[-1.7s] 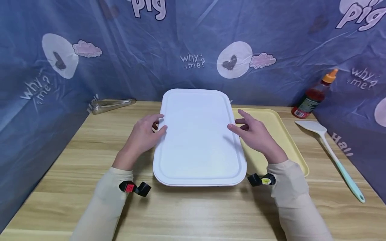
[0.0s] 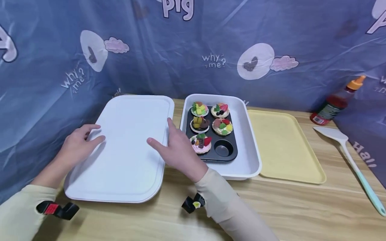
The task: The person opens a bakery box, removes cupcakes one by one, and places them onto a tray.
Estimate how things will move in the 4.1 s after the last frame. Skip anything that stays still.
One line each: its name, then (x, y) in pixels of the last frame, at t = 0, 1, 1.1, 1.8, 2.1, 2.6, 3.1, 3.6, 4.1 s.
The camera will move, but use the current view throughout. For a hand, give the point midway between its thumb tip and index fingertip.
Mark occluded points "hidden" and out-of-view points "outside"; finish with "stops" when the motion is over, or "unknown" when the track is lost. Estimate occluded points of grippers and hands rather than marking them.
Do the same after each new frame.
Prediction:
white rectangular box lid: (128, 144) (130, 151) (132, 150) (137, 149) stops
left hand: (102, 131) (112, 138) (114, 139) (118, 141) (120, 139) (147, 131) (178, 134) (186, 136) (186, 137)
right hand: (163, 128) (152, 147) (153, 147) (155, 149) (152, 147) (166, 115) (194, 98) (198, 98) (199, 105)

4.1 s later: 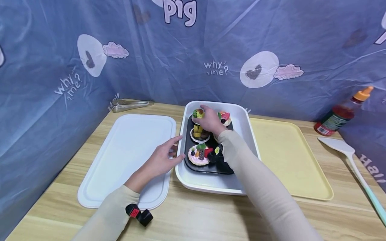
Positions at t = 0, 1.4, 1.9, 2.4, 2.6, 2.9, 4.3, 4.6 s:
cupcake with green and yellow fruit in a brown cup: (198, 116) (200, 117) (200, 117) (202, 111) (205, 109) (216, 106) (248, 111) (252, 112)
right hand: (200, 112) (200, 114) (200, 114) (202, 108) (206, 106) (217, 102) (248, 105) (253, 105)

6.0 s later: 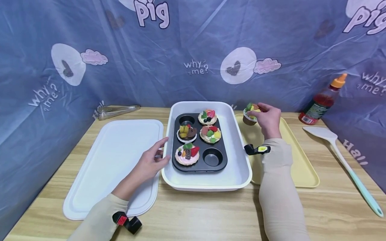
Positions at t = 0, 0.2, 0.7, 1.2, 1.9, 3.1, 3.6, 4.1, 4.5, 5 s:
cupcake with green and yellow fruit in a brown cup: (252, 113) (251, 115) (251, 118) (250, 121) stops
right hand: (259, 108) (259, 110) (257, 112) (256, 114) (255, 115) (243, 96) (221, 97) (215, 101) (212, 106) (209, 110)

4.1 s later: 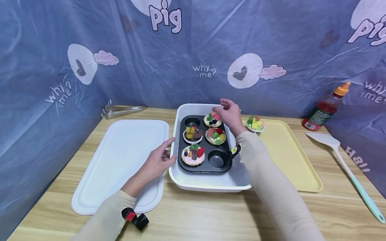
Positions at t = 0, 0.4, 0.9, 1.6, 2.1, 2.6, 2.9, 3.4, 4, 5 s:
right hand: (221, 103) (218, 108) (215, 113) (215, 117) stops

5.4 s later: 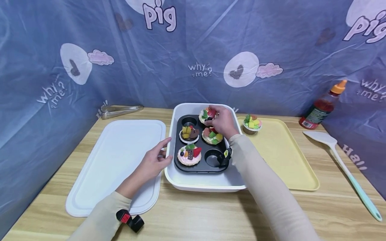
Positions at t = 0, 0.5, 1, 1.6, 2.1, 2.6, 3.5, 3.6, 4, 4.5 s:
cream cupcake with red fruit and dark berries: (209, 116) (213, 112) (221, 109) (244, 104) (270, 107) (277, 116) (273, 123) stops
right hand: (211, 114) (216, 109) (225, 106) (249, 101) (278, 103) (285, 113) (280, 120) (281, 120) (279, 119) (279, 114)

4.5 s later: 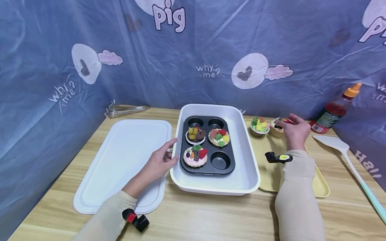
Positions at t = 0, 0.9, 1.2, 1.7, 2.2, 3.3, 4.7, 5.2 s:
right hand: (288, 117) (276, 106) (268, 102) (256, 100) (243, 100) (212, 117) (196, 131) (195, 132)

